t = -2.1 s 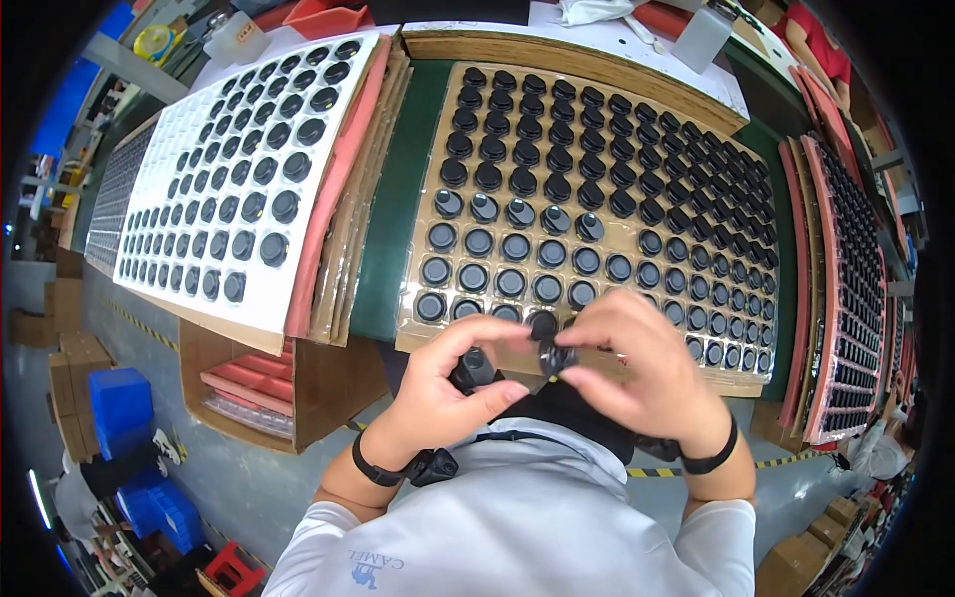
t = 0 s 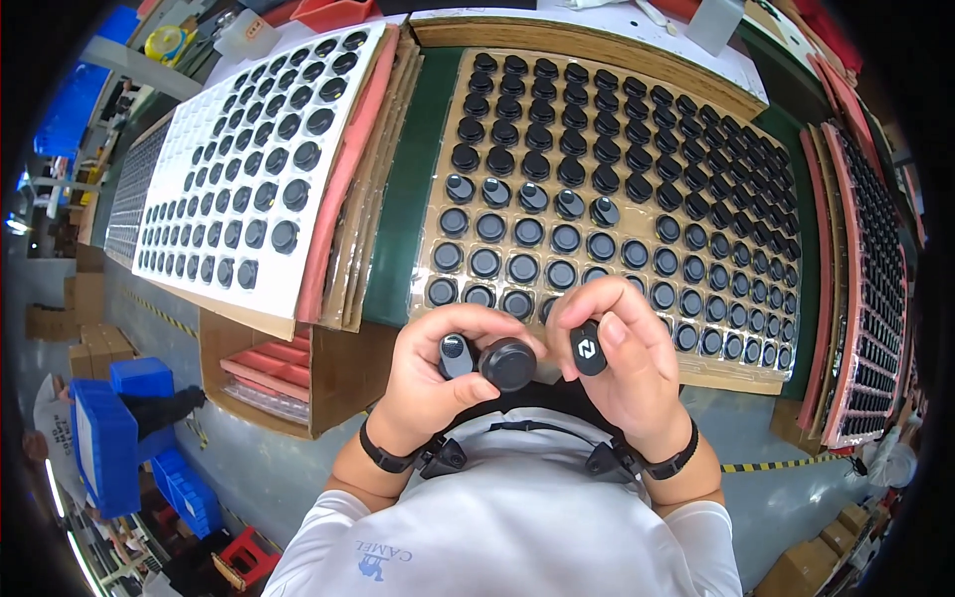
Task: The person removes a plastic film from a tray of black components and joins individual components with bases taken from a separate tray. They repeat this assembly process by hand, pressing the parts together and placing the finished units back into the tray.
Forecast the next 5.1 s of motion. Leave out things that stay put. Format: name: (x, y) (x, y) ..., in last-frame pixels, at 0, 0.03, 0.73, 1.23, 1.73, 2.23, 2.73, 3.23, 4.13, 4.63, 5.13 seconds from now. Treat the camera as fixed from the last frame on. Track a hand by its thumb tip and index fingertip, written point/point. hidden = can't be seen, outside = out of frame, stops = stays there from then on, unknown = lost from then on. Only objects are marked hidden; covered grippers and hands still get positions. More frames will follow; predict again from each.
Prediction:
stack of black oval caps: (455, 355) (456, 355) (450, 356) (475, 338) (500, 351) (507, 351) (499, 374) (472, 352) (473, 357) (462, 388) (455, 396)
black oval cap with logo: (588, 348) (587, 347) (520, 360) (535, 330) (638, 216) stops
round black base: (509, 364) (508, 364) (501, 358) (521, 330) (635, 221) stops
black oval cap with logo: hidden hidden hidden hidden hidden (522, 340) (635, 252) (671, 222) (599, 343) (590, 347) (585, 357)
round black base: (668, 228) (668, 228) (668, 228) (668, 228) (668, 228) (668, 228) (668, 228) (668, 228) (529, 366) (520, 383) (506, 384)
left hand: (503, 400)/(504, 331) (502, 398)/(503, 330) (506, 395)/(498, 323) (495, 355)/(512, 303) (494, 350)/(525, 293) (515, 351)/(524, 277) (525, 381)/(544, 325) (514, 377)/(507, 360) (529, 406)/(535, 333) (530, 427)/(523, 351) (509, 422)/(512, 351)
right hand: (604, 327)/(561, 319) (606, 327)/(562, 319) (518, 383)/(531, 323) (557, 339)/(552, 300) (647, 222)/(652, 205) (539, 350)/(528, 318) (634, 279)/(633, 246) (673, 239)/(676, 217) (635, 329)/(577, 317) (628, 331)/(567, 320) (620, 349)/(568, 325)

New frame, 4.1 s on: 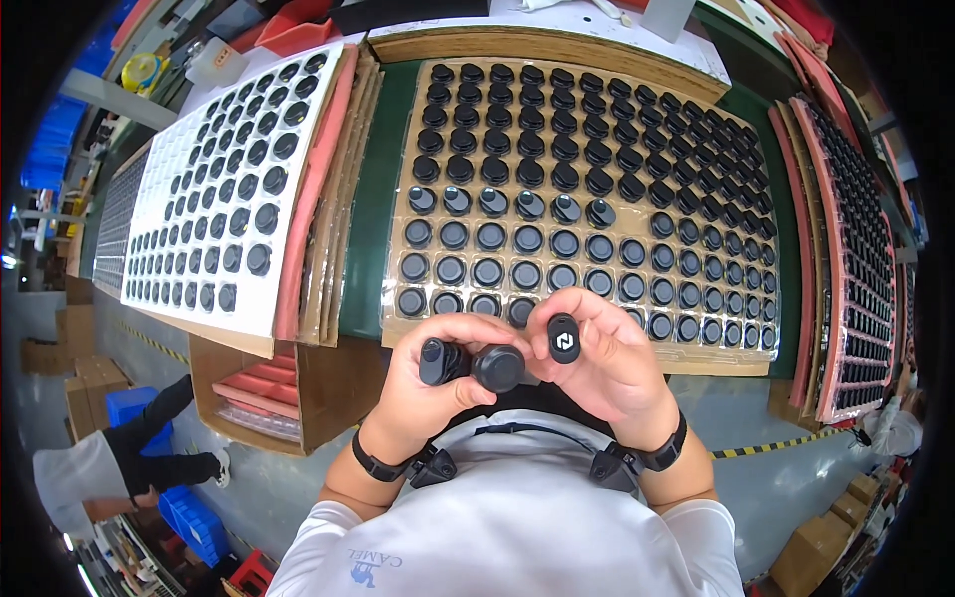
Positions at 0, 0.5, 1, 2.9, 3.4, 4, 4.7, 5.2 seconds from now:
stack of black oval caps: (440, 361) (428, 391) (421, 399) hidden (408, 370) (410, 373) (432, 391) (434, 376)
black oval cap with logo: (563, 339) (556, 344) (552, 354) (554, 294) (556, 314) (558, 327) (506, 355) (554, 333)
round black base: (498, 367) (490, 384) (477, 385) hidden (464, 350) (469, 353) (488, 361) (493, 360)
left hand: (497, 405)/(500, 334) (498, 426)/(486, 352) (476, 421)/(475, 353) unknown
right hand: (597, 323)/(540, 316) (589, 325)/(530, 319) (582, 343)/(531, 324) (590, 267)/(536, 260) (625, 291)/(539, 260) (574, 349)/(541, 273) (535, 352)/(513, 309) (578, 308)/(533, 306)

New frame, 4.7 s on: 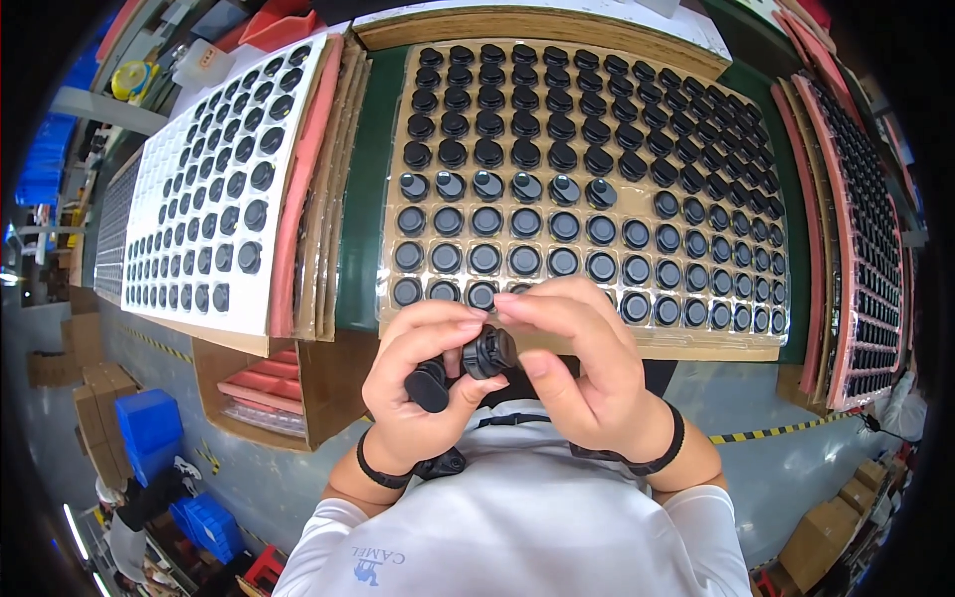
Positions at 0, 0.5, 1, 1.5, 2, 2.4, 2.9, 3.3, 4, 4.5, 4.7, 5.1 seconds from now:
stack of black oval caps: (427, 387) (428, 371) (431, 388) (435, 393) (431, 389) (438, 378) (466, 343) (491, 348) (498, 359) (481, 356) (486, 358) (483, 375)
black oval cap with logo: (500, 349) (552, 323) (532, 343) (511, 361) (509, 360) (507, 357) (612, 219) (636, 194) stops
round black base: (482, 355) (488, 354) (492, 359) (492, 363) (490, 362) (492, 358) (601, 227) (633, 201) stops
black oval cap with logo: hidden hidden hidden hidden hidden hidden hidden hidden (559, 303) (674, 202) (599, 301) (539, 355)
round black base: (666, 204) (666, 204) (666, 204) (666, 204) (666, 204) (666, 204) (666, 204) (666, 204) (666, 204) (666, 204) (592, 305) (533, 358)
left hand: (499, 374)/(474, 325) (505, 382)/(484, 323) (505, 378)/(486, 329) (506, 381)/(491, 335) (504, 381)/(486, 331) (513, 386)/(491, 322) (480, 361)/(490, 314) (509, 369)/(503, 331) (518, 374)/(524, 339) (506, 380)/(512, 334) (520, 377)/(517, 328) (533, 382)/(521, 330)
right hand: (535, 343)/(509, 297) (579, 295)/(530, 294) (527, 351)/(516, 311) (519, 365)/(504, 321) (536, 368)/(522, 311) (517, 377)/(515, 330) (628, 231)/(632, 207) (646, 201)/(653, 182) (566, 332)/(559, 299) (687, 212)/(688, 195) (613, 316)/(612, 286) (550, 361)/(546, 333)

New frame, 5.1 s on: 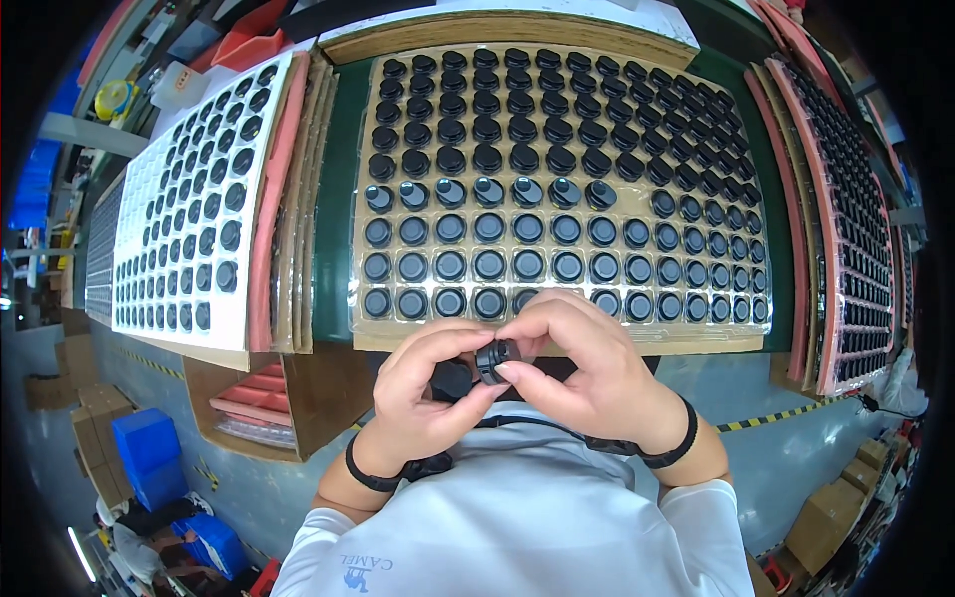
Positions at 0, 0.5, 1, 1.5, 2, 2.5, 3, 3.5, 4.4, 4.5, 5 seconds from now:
stack of black oval caps: (451, 381) (433, 369) (436, 390) (436, 390) (438, 390) (437, 379) (455, 346) (468, 341) (448, 354) (450, 359) (466, 366)
black oval cap with logo: (504, 358) (541, 335) (498, 369) (497, 368) (519, 355) (494, 365) (603, 224) (636, 196) stops
round black base: (491, 363) (481, 364) (480, 374) (480, 373) (485, 369) (478, 367) (597, 230) (636, 203) stops
black oval cap with logo: hidden hidden hidden hidden hidden hidden hidden hidden (668, 206) (675, 205) (523, 365)
round black base: (662, 203) (662, 203) (662, 203) (662, 203) (662, 203) (662, 203) (662, 203) (662, 203) (662, 203) (662, 203) (508, 367)
left hand: (502, 385)/(485, 335) (492, 393)/(474, 333) (487, 388)/(475, 337) (488, 389)/(477, 339) (490, 392)/(480, 340) (492, 392)/(477, 336) (460, 370)/(469, 315) (469, 359)/(478, 311) (451, 360)/(472, 326) (455, 360)/(479, 336) (496, 379)/(507, 328)
right hand: (516, 363)/(510, 336) (577, 311)/(518, 299) (489, 387)/(492, 333) (498, 371)/(493, 340) (509, 362)/(490, 328) (509, 383)/(503, 340) (619, 243)/(617, 215) (649, 203)/(652, 180) (676, 220)/(674, 195) (683, 215)/(681, 191) (552, 372)/(531, 348)

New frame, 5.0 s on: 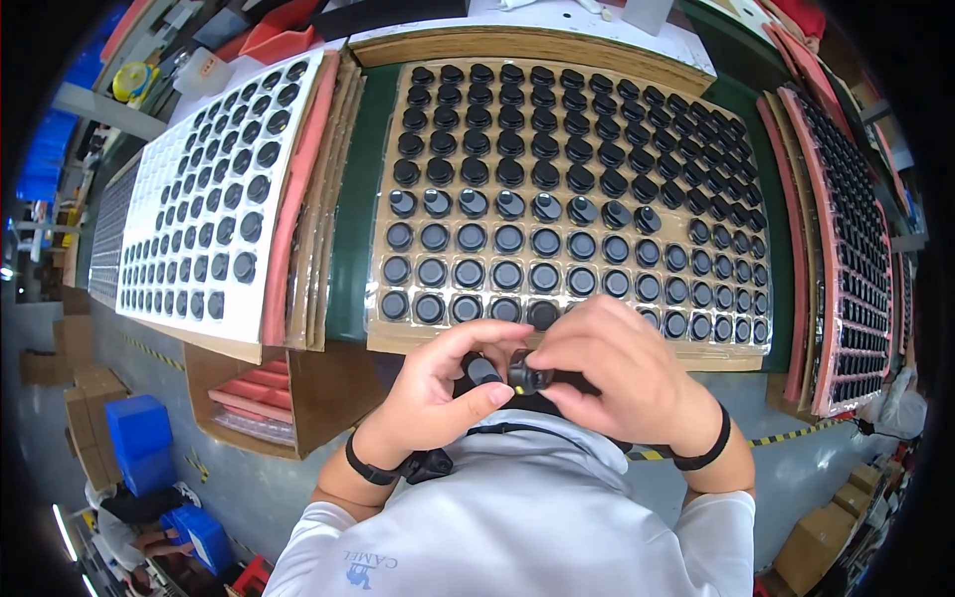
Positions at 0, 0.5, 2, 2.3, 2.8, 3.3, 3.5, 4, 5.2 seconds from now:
stack of black oval caps: (480, 370) (454, 365) (449, 384) (447, 383) (452, 378) (479, 346) (484, 345) (485, 347) (481, 368)
black oval cap with logo: (536, 372) (552, 338) (513, 362) (538, 348) (513, 366) (653, 241) (680, 219) stops
round black base: (521, 373) (496, 366) (496, 368) (497, 368) (497, 365) (646, 249) (676, 224) (674, 224) (683, 227)
left hand: (509, 384)/(522, 336) (492, 400)/(496, 337) (501, 396)/(491, 344) (508, 409)/(484, 348) (505, 397)/(491, 335) (483, 369)/(487, 319) (485, 365)/(491, 316) (487, 366)/(488, 300) (493, 381)/(515, 349)
right hand: (562, 380)/(545, 354) (575, 334)/(533, 317) (549, 351)/(518, 319) (548, 352)/(519, 310) (516, 390)/(516, 341) (663, 255)/(665, 231) (691, 229)/(693, 210) (685, 226)/(689, 209) (709, 236)/(713, 220)

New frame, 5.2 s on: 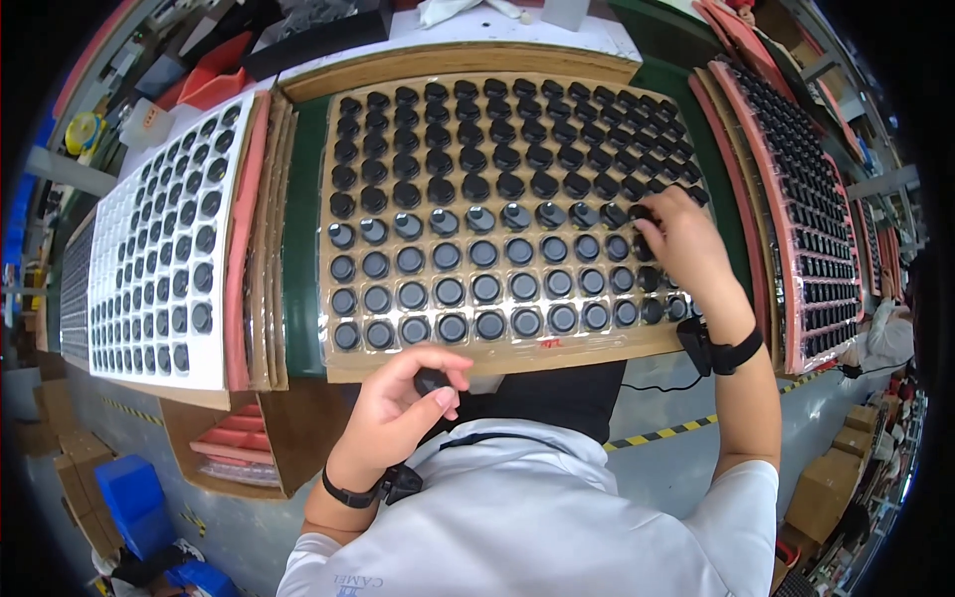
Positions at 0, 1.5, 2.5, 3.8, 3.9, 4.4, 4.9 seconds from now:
stack of black oval caps: (434, 388) (420, 387) (425, 405) (432, 362) (438, 360) (454, 362) (457, 385)
black oval cap with logo: (642, 213) (533, 341) (496, 374) (551, 285) (595, 242) (640, 215) (641, 218)
round black base: (639, 219) (461, 374) (468, 386) (537, 290) (583, 248) (636, 220) (638, 222)
left hand: (447, 398)/(463, 364) (474, 398)/(454, 348) (480, 403)/(455, 357) (453, 384)/(445, 327) (438, 380)/(433, 323) (454, 370)/(444, 314) (461, 387)/(456, 306)
right hand: (647, 221)/(650, 205) (554, 327)/(515, 304) (489, 381)/(472, 350) (563, 306)/(559, 275) (612, 257)/(612, 233) (652, 222)/(654, 200) (481, 386)/(461, 364)

